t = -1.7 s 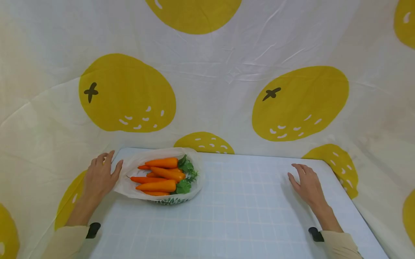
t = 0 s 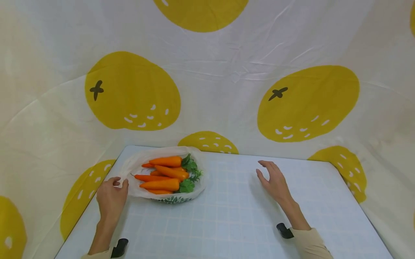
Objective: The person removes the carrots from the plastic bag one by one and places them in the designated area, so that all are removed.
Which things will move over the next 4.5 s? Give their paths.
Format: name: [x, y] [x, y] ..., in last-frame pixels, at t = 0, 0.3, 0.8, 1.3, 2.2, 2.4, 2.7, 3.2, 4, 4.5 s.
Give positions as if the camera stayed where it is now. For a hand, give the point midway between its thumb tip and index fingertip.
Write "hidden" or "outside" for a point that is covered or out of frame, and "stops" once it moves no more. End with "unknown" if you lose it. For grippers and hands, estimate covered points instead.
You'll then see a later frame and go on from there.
orange carrot with broad leaves: [165, 185] [165, 185] [165, 185] [165, 185] [165, 185] [165, 185] [165, 185] [160, 186] [171, 167] [184, 159]
left hand: [119, 182] [119, 183] [124, 183] [127, 188] [129, 190] [130, 191] [130, 191] [130, 191] [126, 186] [126, 181]
right hand: [259, 168] [248, 168] [229, 166] [208, 165] [174, 173] [167, 177] [156, 180] [158, 188] [166, 170] [183, 162]

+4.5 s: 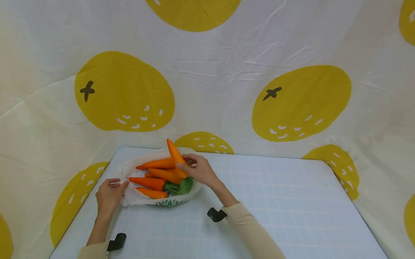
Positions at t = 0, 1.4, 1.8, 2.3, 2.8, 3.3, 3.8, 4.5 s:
orange carrot with broad leaves: [178, 160] [220, 159] [217, 164] [216, 167] stops
right hand: [177, 163] [221, 160] [219, 166] [217, 169] [215, 170] [216, 168] [211, 161] [179, 165]

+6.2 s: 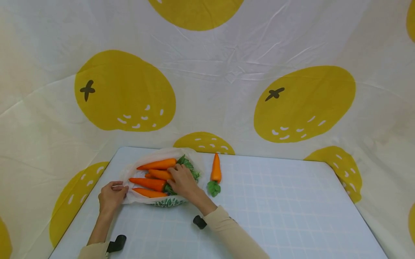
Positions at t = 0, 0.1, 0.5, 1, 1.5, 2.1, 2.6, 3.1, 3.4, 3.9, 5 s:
plump orange carrot with feathery leaves: [165, 175] [165, 174] [168, 171] [176, 159] [193, 154] [212, 152] [224, 157] [228, 165] [228, 168] [229, 172] [228, 172]
right hand: [165, 176] [166, 176] [168, 174] [175, 164] [191, 154] [212, 151] [224, 156] [229, 164] [230, 168] stops

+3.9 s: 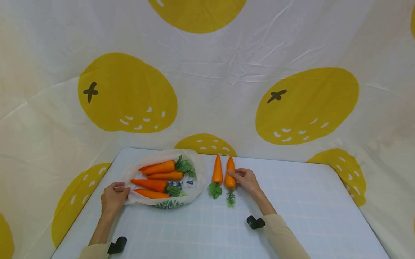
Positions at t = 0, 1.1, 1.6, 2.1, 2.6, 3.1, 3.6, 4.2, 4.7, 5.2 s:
left hand: [123, 189] [122, 189] [126, 189] [149, 199] [155, 209] [154, 218] [152, 220] [146, 211] [144, 215] [139, 209]
right hand: [232, 173] [232, 173] [234, 168] [220, 167] [201, 170] [182, 177] [162, 189] [150, 199] [148, 200] [152, 200]

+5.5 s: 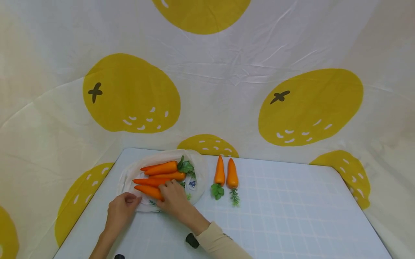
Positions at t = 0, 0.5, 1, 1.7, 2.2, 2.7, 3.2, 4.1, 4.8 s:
tapered orange carrot with feathery leaves: [152, 192] [158, 182] [171, 170] [191, 163] [205, 160] [222, 154] [237, 158] [246, 170] [243, 176]
right hand: [156, 198] [160, 190] [169, 177] [189, 167] [205, 163] [221, 157] [237, 161] [249, 172] [243, 178]

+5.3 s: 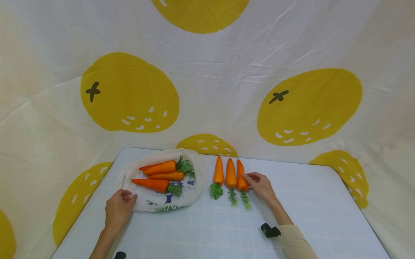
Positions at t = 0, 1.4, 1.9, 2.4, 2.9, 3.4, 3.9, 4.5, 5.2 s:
red-orange carrot with short green stalks: [154, 185] [154, 185] [154, 185] [154, 185] [154, 185] [154, 185] [151, 183] [154, 186] [160, 174]
left hand: [129, 198] [125, 190] [125, 190] [124, 188] [121, 185] stops
right hand: [245, 177] [219, 164] [202, 164] [185, 167] [166, 176] [152, 184] [150, 186] [157, 191] [163, 181]

